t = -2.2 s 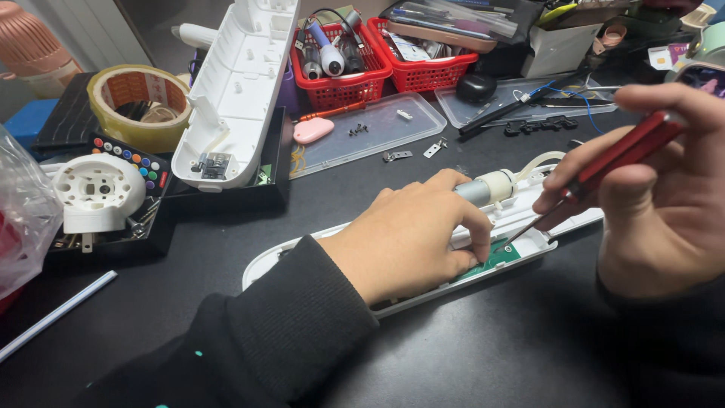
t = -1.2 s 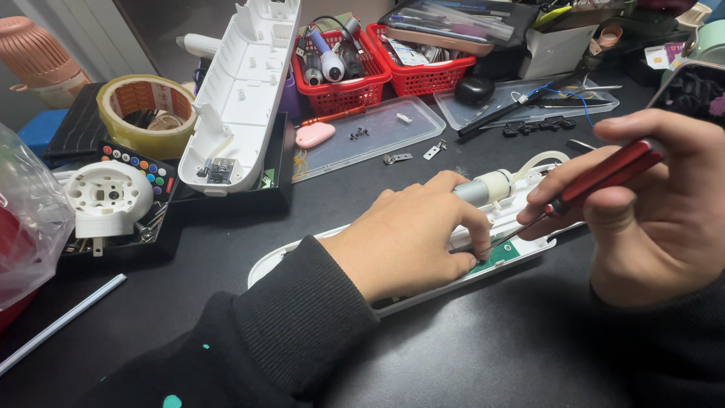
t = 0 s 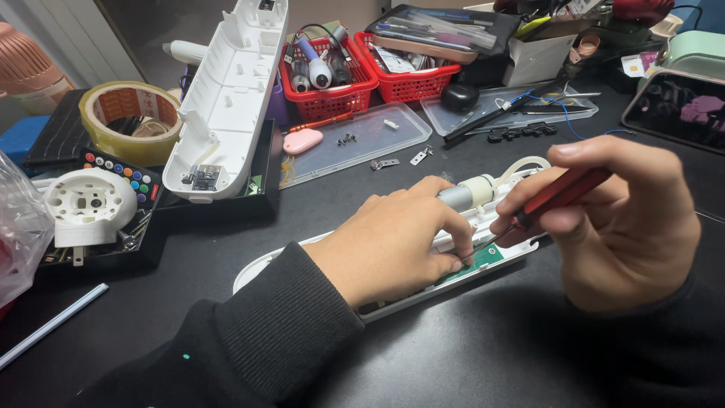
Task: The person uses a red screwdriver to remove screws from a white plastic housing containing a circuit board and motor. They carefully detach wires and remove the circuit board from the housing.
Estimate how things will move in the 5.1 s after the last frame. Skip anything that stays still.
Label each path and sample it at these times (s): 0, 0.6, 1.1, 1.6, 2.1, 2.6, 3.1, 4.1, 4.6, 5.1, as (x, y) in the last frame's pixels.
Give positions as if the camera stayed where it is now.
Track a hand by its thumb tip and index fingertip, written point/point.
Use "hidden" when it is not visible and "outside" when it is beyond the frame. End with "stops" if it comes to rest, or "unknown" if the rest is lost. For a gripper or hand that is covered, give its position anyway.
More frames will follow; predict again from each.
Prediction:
red screwdriver: (546, 201) (511, 172) (518, 176) (518, 172) (531, 177) (532, 178) (534, 180) (537, 183) stops
right hand: (553, 206)/(571, 160) (503, 192)/(503, 115) (508, 197)/(519, 125) (511, 189)/(529, 118) (527, 193)/(546, 124) (527, 193)/(546, 129) (527, 196)/(551, 134) (529, 197)/(554, 136) (519, 206)/(552, 142) (527, 205)/(551, 146)

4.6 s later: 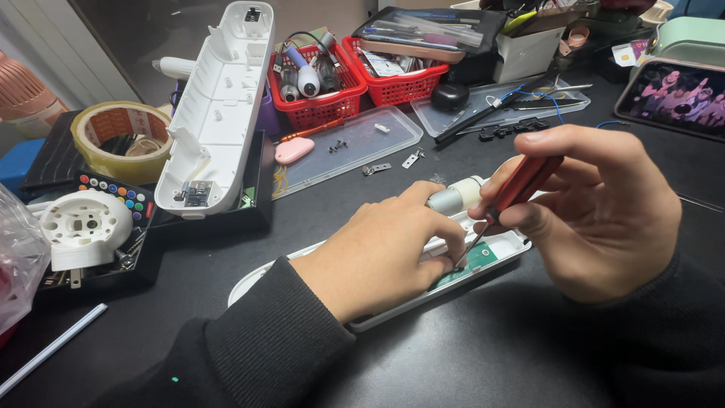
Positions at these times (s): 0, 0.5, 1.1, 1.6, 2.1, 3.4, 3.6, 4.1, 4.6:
red screwdriver: (517, 190) (517, 192) (516, 193) (511, 202) (506, 199) (499, 194) (504, 196) (504, 184) (509, 192)
right hand: (502, 211)/(530, 145) (510, 210)/(530, 149) (513, 211)/(530, 150) (501, 220)/(526, 162) (513, 215)/(513, 150) (495, 222)/(517, 148) (486, 226)/(516, 148) (499, 214)/(523, 137) (527, 200)/(517, 144)

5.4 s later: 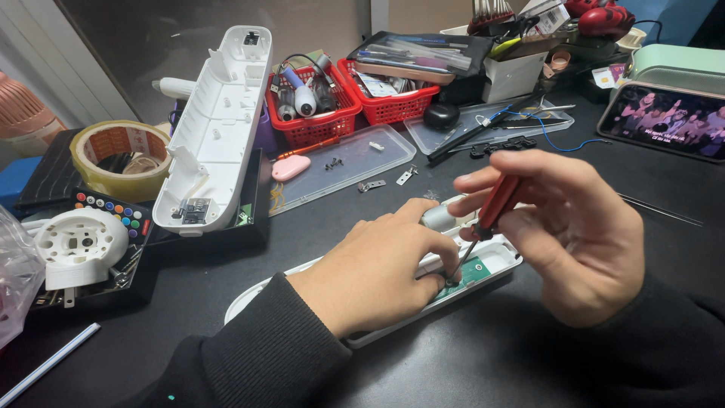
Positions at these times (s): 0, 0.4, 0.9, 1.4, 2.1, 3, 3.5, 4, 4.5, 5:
right hand: (510, 220)/(503, 163) (486, 232)/(508, 155) (503, 228)/(501, 159) (484, 237)/(507, 169) (490, 228)/(502, 169) (487, 215)/(488, 189) (485, 212)/(488, 187) (486, 213)/(491, 184) (483, 220)/(490, 186) (484, 221)/(487, 182)

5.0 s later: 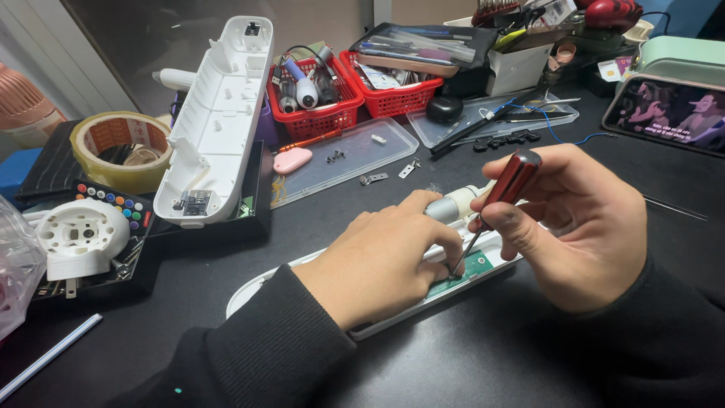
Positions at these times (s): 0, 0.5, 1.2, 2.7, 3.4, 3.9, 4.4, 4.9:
red screwdriver: (503, 193) (524, 173) (595, 157) (582, 158) (577, 161) stops
white plastic housing with circuit board and motor: (431, 256) (444, 233) (405, 247) stops
left hand: (443, 275)/(455, 280) (456, 249)/(466, 259) (327, 139)/(347, 144) (290, 176)/(295, 188) (305, 173)/(291, 181) (315, 160)/(300, 167) (325, 163)/(313, 166) (334, 155)/(324, 156)
right hand: (490, 214)/(493, 174) (514, 176)/(525, 142) (599, 155)/(604, 118) (575, 160)/(584, 129) (572, 162)/(585, 132) (570, 164)/(584, 134) stops

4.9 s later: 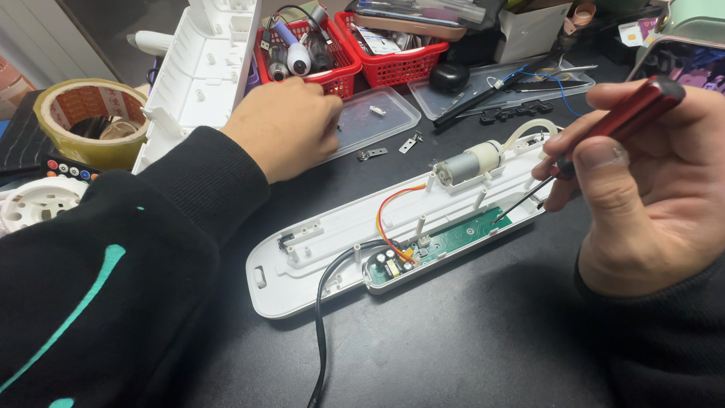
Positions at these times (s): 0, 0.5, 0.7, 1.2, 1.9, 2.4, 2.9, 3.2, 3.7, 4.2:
left hand: (327, 127)/(316, 128) (364, 123)/(353, 120) (383, 134)/(404, 129) (439, 173)/(415, 174) (402, 232)/(418, 240) (413, 219)/(438, 236) (403, 222)/(444, 240) (443, 259)/(434, 244) (421, 225)/(457, 238) (404, 215)/(455, 241)

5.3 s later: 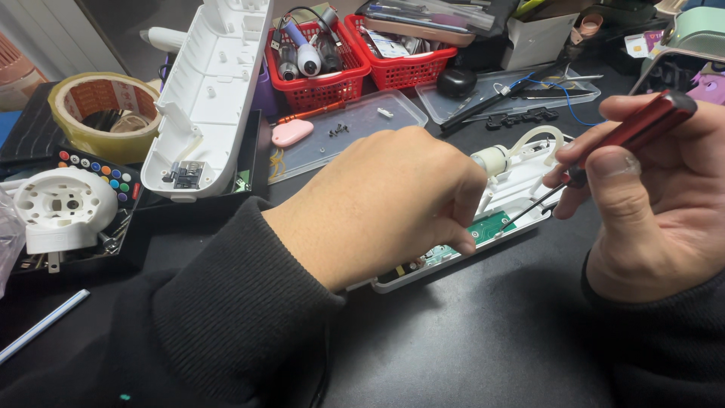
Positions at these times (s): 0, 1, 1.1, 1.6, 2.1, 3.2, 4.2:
red screwdriver: (615, 141) (620, 139) (619, 140) (618, 142) (624, 140) (628, 140) (631, 141)
left hand: (463, 253)/(452, 230) (415, 218)/(451, 245) (418, 221)/(454, 229) (445, 234)/(483, 235) (449, 246)/(486, 238) (448, 230)/(482, 234) (450, 226)/(499, 231)

